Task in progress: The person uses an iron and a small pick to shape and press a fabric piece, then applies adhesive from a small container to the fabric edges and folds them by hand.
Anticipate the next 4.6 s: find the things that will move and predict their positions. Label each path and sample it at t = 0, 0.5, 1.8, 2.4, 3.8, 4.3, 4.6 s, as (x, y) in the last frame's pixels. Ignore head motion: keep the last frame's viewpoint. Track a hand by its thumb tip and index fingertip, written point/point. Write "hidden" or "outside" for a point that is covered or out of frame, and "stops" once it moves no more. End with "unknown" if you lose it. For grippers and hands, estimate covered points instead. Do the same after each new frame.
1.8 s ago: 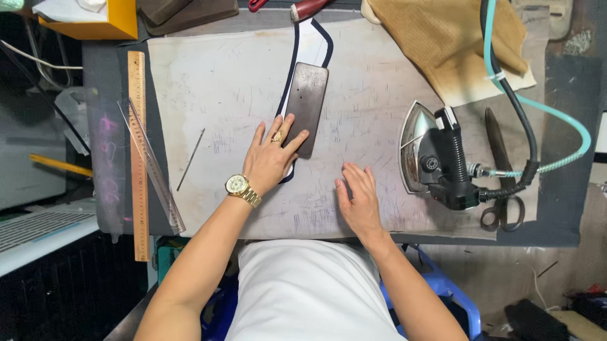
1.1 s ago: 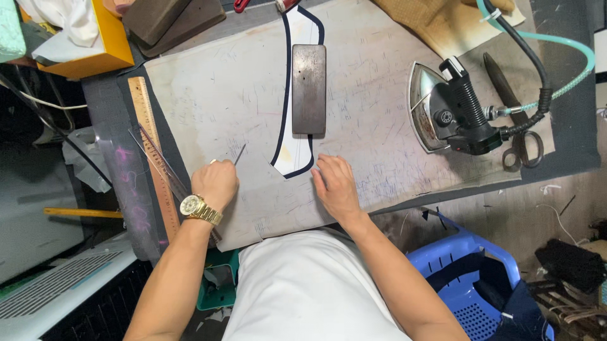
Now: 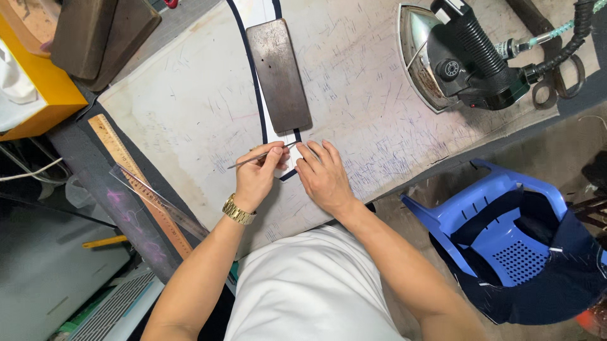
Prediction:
black steam iron: (453, 62) (432, 76) (346, 163) stops
left hand: (278, 149)/(284, 144) (273, 146)/(280, 145) (277, 149)/(284, 145) (276, 150)/(282, 148) (287, 153)/(292, 154) (286, 154)/(293, 155) (277, 152)/(285, 153)
right hand: (295, 164)/(298, 160) (424, 59)/(450, 40) (278, 202)/(283, 181) (277, 207)/(286, 185) stops

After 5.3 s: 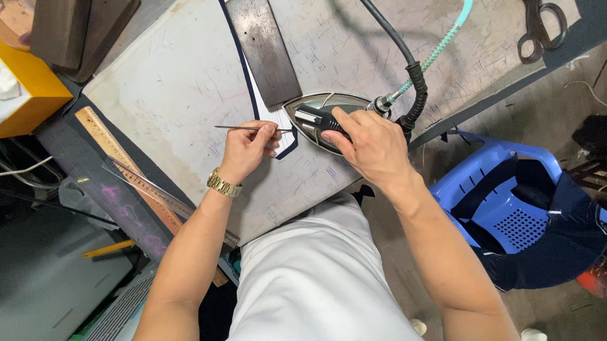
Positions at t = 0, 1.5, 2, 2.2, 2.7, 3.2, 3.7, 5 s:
black steam iron: (341, 123) (339, 130) (339, 130) (339, 130) (338, 130) (334, 137) (334, 137) (327, 136)
thin metal pick: (253, 129) (268, 130) (256, 126) (255, 126) (254, 125) (254, 125) (262, 128) (254, 122)
left hand: (271, 126)/(278, 128) (286, 131)/(293, 132) (275, 127)/(280, 129) (274, 126)/(279, 128) (272, 126)/(278, 129) (273, 126)/(279, 129) (281, 131)/(287, 133) (273, 126)/(278, 129)
right hand: (326, 134)/(335, 114) (267, 185)/(280, 162) (266, 182)/(279, 162) (272, 177)/(280, 156) (329, 137)/(338, 122) (299, 166)/(300, 156) (261, 183)/(270, 168) (320, 135)/(329, 122)

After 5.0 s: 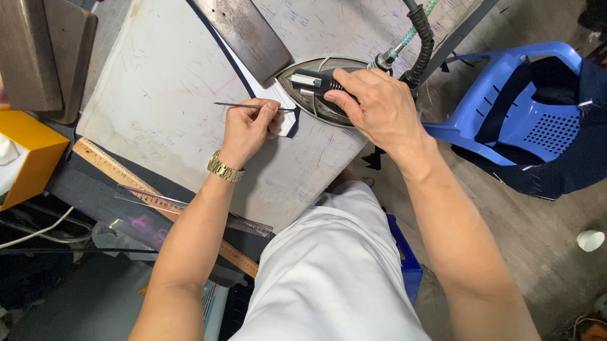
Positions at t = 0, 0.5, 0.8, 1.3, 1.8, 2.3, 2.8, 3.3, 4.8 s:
right hand: (329, 93)/(334, 77) (322, 106)/(328, 97) (279, 156)/(281, 144) (326, 100)/(334, 84) (277, 152)/(279, 139) (278, 151)/(283, 133) (273, 160)/(284, 139) (299, 142)/(297, 137) (264, 165)/(272, 142)

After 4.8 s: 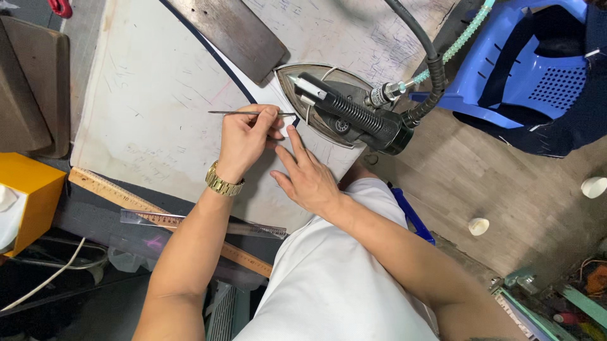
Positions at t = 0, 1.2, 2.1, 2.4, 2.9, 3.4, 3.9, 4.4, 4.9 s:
black steam iron: (339, 108) (335, 108) (334, 114) (334, 114) (334, 114) (327, 118) stops
thin metal pick: (251, 113) (252, 116) (250, 117) (253, 125) (248, 126) (248, 124) (248, 122) (246, 124) (246, 129)
left hand: (273, 110)/(280, 113) (274, 114)/(279, 116) (273, 114)/(280, 115) (276, 122)/(282, 121) (269, 121)/(276, 123) (269, 120)/(275, 123) (269, 120)/(276, 122) (269, 121)/(275, 123) (267, 126)/(274, 127)
right hand: (273, 172)/(279, 147) (344, 120)/(351, 106) (276, 170)/(281, 147) (275, 180)/(283, 155) (303, 167)/(297, 157) (331, 137)/(340, 124) (275, 177)/(281, 153) (268, 179)/(271, 153) (269, 182)/(274, 158)

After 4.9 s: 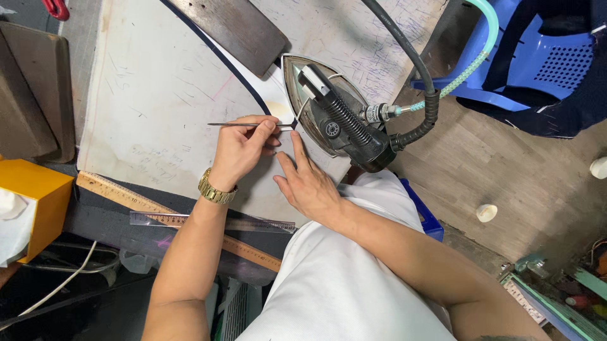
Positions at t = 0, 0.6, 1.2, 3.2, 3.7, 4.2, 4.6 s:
black steam iron: (331, 111) (331, 111) (327, 108) (307, 105) (304, 105) stops
thin metal pick: (250, 124) (249, 126) (248, 124) (232, 172) stops
white collar piece with navy edging: (235, 62) (235, 62) (235, 62) hidden hidden hidden outside
flat rectangular metal weight: (232, 27) (232, 27) (232, 27) (232, 27) (232, 27) (232, 27) outside
right hand: (276, 177)/(280, 153) (280, 179)/(284, 157) (306, 104)/(326, 78) (279, 95)/(302, 92) (276, 98)/(302, 100) (271, 104)/(296, 89) (266, 105)/(295, 87)

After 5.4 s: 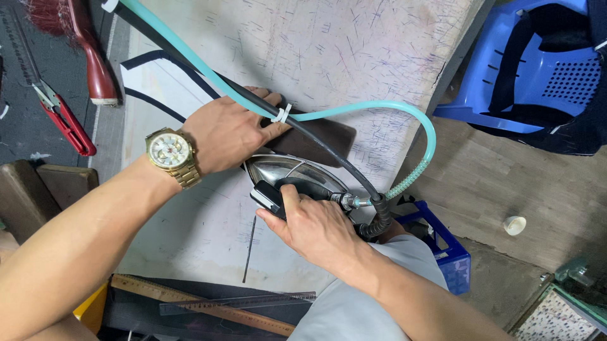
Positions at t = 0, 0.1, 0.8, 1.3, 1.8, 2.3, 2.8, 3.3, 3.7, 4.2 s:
black steam iron: (297, 192) (297, 194) (296, 220) (312, 256) (413, 148) outside outside stops
white collar piece with navy edging: (205, 106) (205, 106) (205, 106) (205, 106) (205, 106) (224, 141) (215, 160) (236, 199) (230, 206) (227, 211)
flat rectangular metal weight: (296, 133) (294, 135) (303, 163) (288, 181) (287, 192) stops
large tailor's scissors: hidden hidden hidden hidden outside outside outside outside (348, 105) (347, 102)
left hand: (255, 137)/(277, 118) (259, 142)/(282, 126) (300, 174)/(321, 151) (289, 190)/(310, 177) (257, 199)/(253, 187) (152, 78)/(119, 97) (214, 108)/(204, 109) (254, 146)/(243, 132) (251, 155)/(250, 123) (252, 163)/(255, 132)
right hand: (262, 218)/(287, 197) (263, 218)/(287, 197) (252, 244)/(277, 229) (288, 306)/(298, 271) (403, 178)/(410, 149) outside outside outside (310, 138)/(344, 135) (302, 134)/(341, 128)

